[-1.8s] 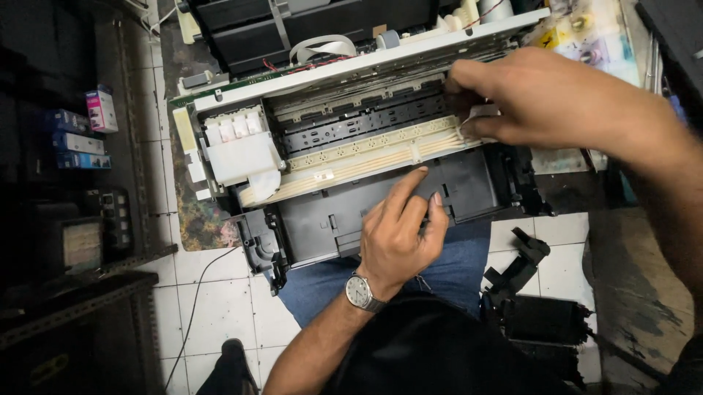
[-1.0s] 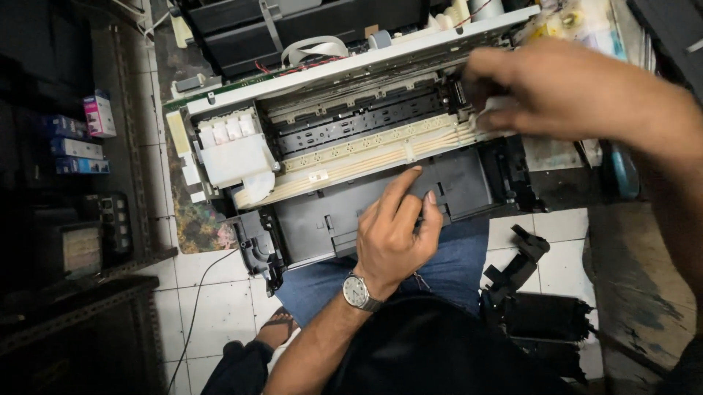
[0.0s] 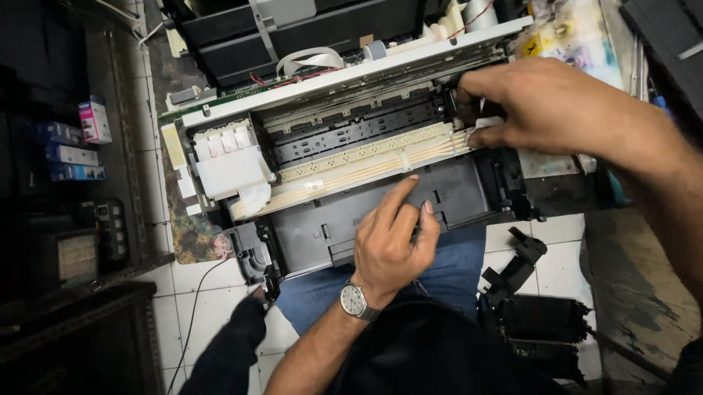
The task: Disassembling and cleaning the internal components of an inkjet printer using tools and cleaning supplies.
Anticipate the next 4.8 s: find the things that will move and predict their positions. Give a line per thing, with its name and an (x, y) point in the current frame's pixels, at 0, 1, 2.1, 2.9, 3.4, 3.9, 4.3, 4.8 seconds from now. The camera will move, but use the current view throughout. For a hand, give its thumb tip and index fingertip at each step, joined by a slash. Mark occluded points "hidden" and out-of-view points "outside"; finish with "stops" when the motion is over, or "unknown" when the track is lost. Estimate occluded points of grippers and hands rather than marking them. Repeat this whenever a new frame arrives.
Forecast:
crumpled white tissue: (487, 123) (475, 132) (508, 123) (494, 138) (518, 137) (496, 133) (470, 147) (499, 137)
right hand: (481, 148)/(479, 113) (513, 137)/(478, 133) (532, 118)/(507, 111) (513, 139)/(482, 135) (535, 148)/(506, 132) (510, 140)/(496, 132) (488, 146)/(468, 143) (509, 137)/(496, 133)

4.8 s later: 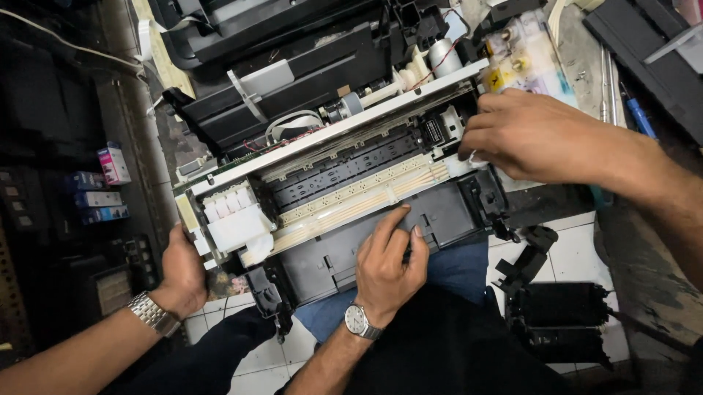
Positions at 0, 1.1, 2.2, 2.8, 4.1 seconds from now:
crumpled white tissue: (475, 160) (531, 278) (429, 242) stops
metal tweezers: (554, 164) (554, 164) (609, 193) (532, 183) (493, 188)
left hand: (416, 229)/(407, 251) (508, 281)/(496, 255) (429, 249)/(429, 234) stops
right hand: (483, 160)/(471, 156) (540, 280)/(549, 278) (610, 200)/(620, 194) (553, 194)/(567, 189) (487, 187)/(498, 181)

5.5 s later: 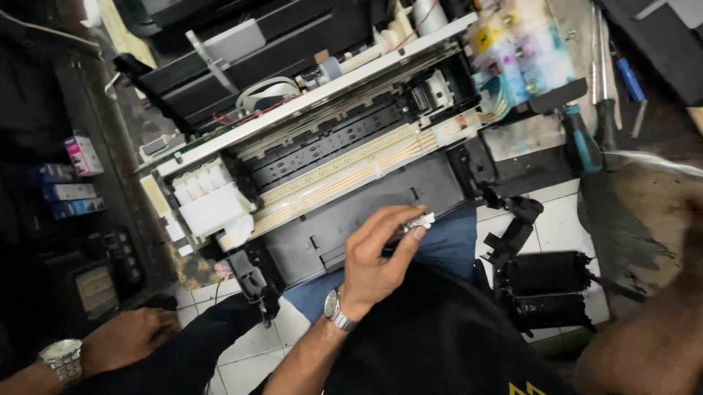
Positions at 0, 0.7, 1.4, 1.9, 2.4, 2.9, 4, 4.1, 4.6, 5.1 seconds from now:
crumpled white tissue: (421, 222) (450, 138) (467, 118) (470, 108) (505, 101) (568, 116) (508, 109) (509, 108) (522, 110) (568, 115)
metal tweezers: (657, 163) (580, 119) (539, 126) hidden hidden hidden hidden hidden hidden hidden
multicolour ink tank unit: (522, 53) (522, 53) (522, 53) (543, 33) (547, 22) stops
bundle of ink tubes: (497, 104) (497, 104) (497, 104) (497, 104) (497, 104) (497, 104) (513, 82) (512, 83) (512, 94) (510, 100)
left hand: (420, 229)/(421, 213) (458, 146)/(451, 125) (456, 123)/(474, 113) (472, 115)/(472, 91) (494, 95)/(507, 81) (500, 99)/(508, 57) (489, 123)/(486, 108) stops
right hand: (682, 199)/(665, 189) (577, 121)/(594, 117) (518, 132)/(597, 63) (531, 100)/(612, 50) (619, 108)/(691, 75) (574, 120)/(583, 119) (509, 108)/(519, 103) (514, 107)/(520, 103) (522, 110)/(530, 105) (570, 120)/(573, 118)

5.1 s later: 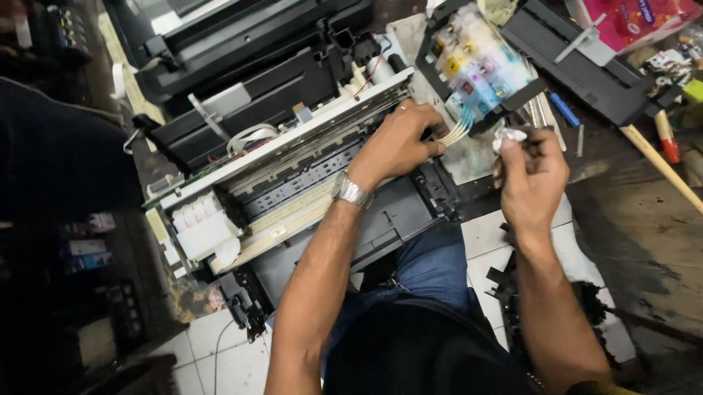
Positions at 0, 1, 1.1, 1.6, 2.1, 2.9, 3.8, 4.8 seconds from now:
crumpled white tissue: (507, 138) (509, 152) (516, 148) (483, 160) (455, 151) (462, 136) (463, 142) (446, 129)
bundle of ink tubes: (457, 129) (504, 104) (504, 104) (463, 116) (459, 111) (451, 110) (452, 126) (454, 116)
left hand: (446, 150)/(441, 139) (500, 144)/(501, 140) (503, 144)/(507, 134) (461, 134)/(438, 133) (458, 124)/(420, 122) (462, 126)/(421, 125) (452, 112)/(426, 132) (443, 144)/(434, 130)
right hand: (509, 142)/(513, 141) (520, 146)/(522, 145) (509, 153)/(514, 138) (481, 170)/(474, 163) (455, 159)/(459, 145) (487, 152)/(463, 134) (466, 138)/(461, 149) (443, 127)/(450, 133)

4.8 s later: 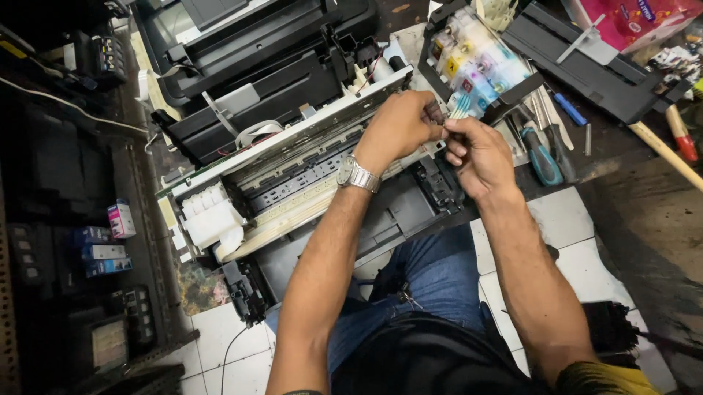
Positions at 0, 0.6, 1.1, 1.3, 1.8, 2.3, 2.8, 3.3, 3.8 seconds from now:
crumpled white tissue: (449, 123) (466, 120) (470, 120) (467, 123) (467, 130) (460, 130) (452, 130) (455, 123) (459, 125)
left hand: (447, 137)/(437, 125) (451, 135)/(444, 128) (459, 128)/(453, 125) (461, 127)/(454, 124) (459, 126)/(454, 117) (458, 128)/(455, 116) (455, 134)/(440, 116) (459, 129)/(440, 135) (459, 129)/(440, 136)
right hand: (446, 121)/(453, 126) (478, 112)/(467, 126) (479, 123)/(472, 127) (471, 129)/(474, 123) (475, 131)/(477, 141) (464, 130)/(466, 129) (454, 117)/(463, 135) (462, 111)/(464, 127) (463, 115)/(468, 127)

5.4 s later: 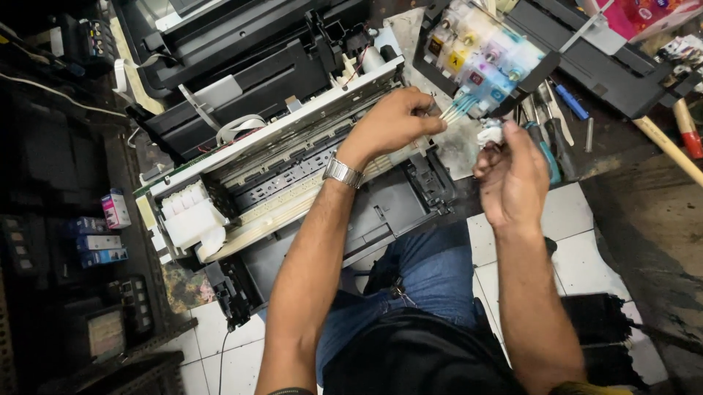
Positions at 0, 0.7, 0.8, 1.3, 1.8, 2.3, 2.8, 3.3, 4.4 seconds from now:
crumpled white tissue: (490, 133) (469, 100) (480, 95) (484, 74) (446, 109) (451, 98) (462, 86) (439, 103) hidden
bundle of ink tubes: (456, 110) hidden hidden hidden (442, 127) (448, 121) (447, 114) (437, 125) (445, 125)
left hand: (445, 128)/(435, 128) (445, 117)/(442, 118) (442, 119)/(437, 122) (450, 114)/(441, 114) (442, 123)/(409, 123) (441, 116)/(423, 126) (437, 114)/(425, 126) (434, 117)/(426, 124) (436, 122)/(424, 131)
right hand: (512, 121)/(508, 138) (478, 105)/(459, 92) (487, 104)/(473, 94) (498, 77)/(480, 58) (455, 118)/(459, 104) (457, 114)/(449, 106) (466, 105)/(451, 83) (446, 113)/(464, 119) (471, 92)/(451, 93)

